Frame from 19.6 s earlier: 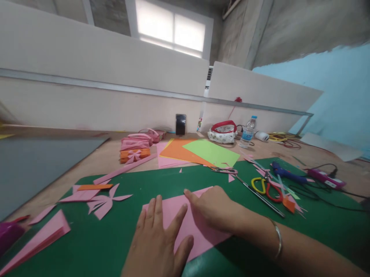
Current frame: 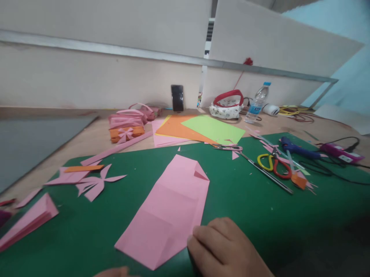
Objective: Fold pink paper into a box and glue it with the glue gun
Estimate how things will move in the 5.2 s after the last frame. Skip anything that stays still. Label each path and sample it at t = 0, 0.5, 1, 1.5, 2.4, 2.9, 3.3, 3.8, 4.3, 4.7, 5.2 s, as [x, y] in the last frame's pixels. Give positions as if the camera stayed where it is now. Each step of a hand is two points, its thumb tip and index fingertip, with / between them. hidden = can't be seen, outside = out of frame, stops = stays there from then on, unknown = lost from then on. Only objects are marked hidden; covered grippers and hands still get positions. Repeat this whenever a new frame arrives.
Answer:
pink paper sheet: [168, 212] [175, 203] [169, 194] [185, 199] [176, 152] [174, 163] [178, 166] [184, 189] [183, 193] [188, 199] [186, 204]
right hand: [205, 241]/[188, 243] [209, 208]/[205, 179] [208, 171]/[199, 168] [200, 169]/[196, 168] [190, 164]/[189, 148] [211, 146]/[202, 137] [214, 158]/[203, 151] [203, 158]/[199, 158] [197, 156]/[194, 153] [192, 159]/[186, 154] [192, 161]/[191, 164]

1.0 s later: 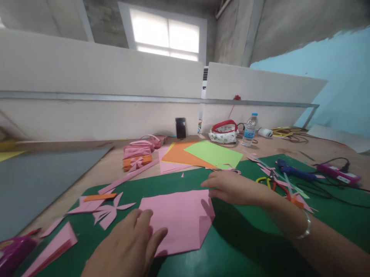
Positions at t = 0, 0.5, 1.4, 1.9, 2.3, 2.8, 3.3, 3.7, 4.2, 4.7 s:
pink paper sheet: [175, 220] [190, 225] [181, 179] [180, 188] [182, 192] [188, 215] [187, 219] [192, 226] [191, 232] [190, 229]
left hand: [155, 229]/[155, 215] [172, 201]/[181, 180] [179, 182]/[182, 180] [165, 183]/[171, 180] [151, 187]/[152, 172] [168, 193]/[173, 169] [172, 187]/[172, 186] [179, 191]/[171, 201] [167, 196]/[174, 201] [173, 202]/[175, 207]
right hand: [208, 195]/[201, 193] [202, 194]/[199, 193] [192, 189]/[191, 176] [211, 171]/[202, 164] [214, 183]/[204, 176] [204, 183]/[201, 183] [199, 181]/[196, 178] [194, 184]/[189, 179] [195, 186]/[194, 189] [203, 190]/[202, 193]

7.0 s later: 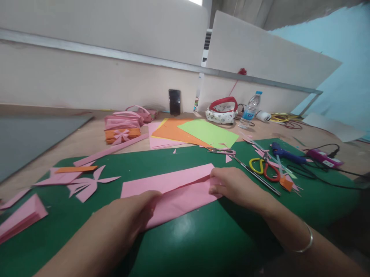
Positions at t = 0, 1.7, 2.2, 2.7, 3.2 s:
pink paper sheet: [173, 194] [186, 193] [177, 191] [178, 171] [184, 168]
left hand: [149, 210]/[160, 203] [156, 197]/[166, 175] [189, 159]/[184, 142] [179, 163]/[164, 137] [174, 155]/[169, 140]
right hand: [212, 189]/[219, 190] [223, 172]/[211, 158] [199, 132]/[198, 142] [183, 146]/[171, 140] [194, 143]/[183, 141]

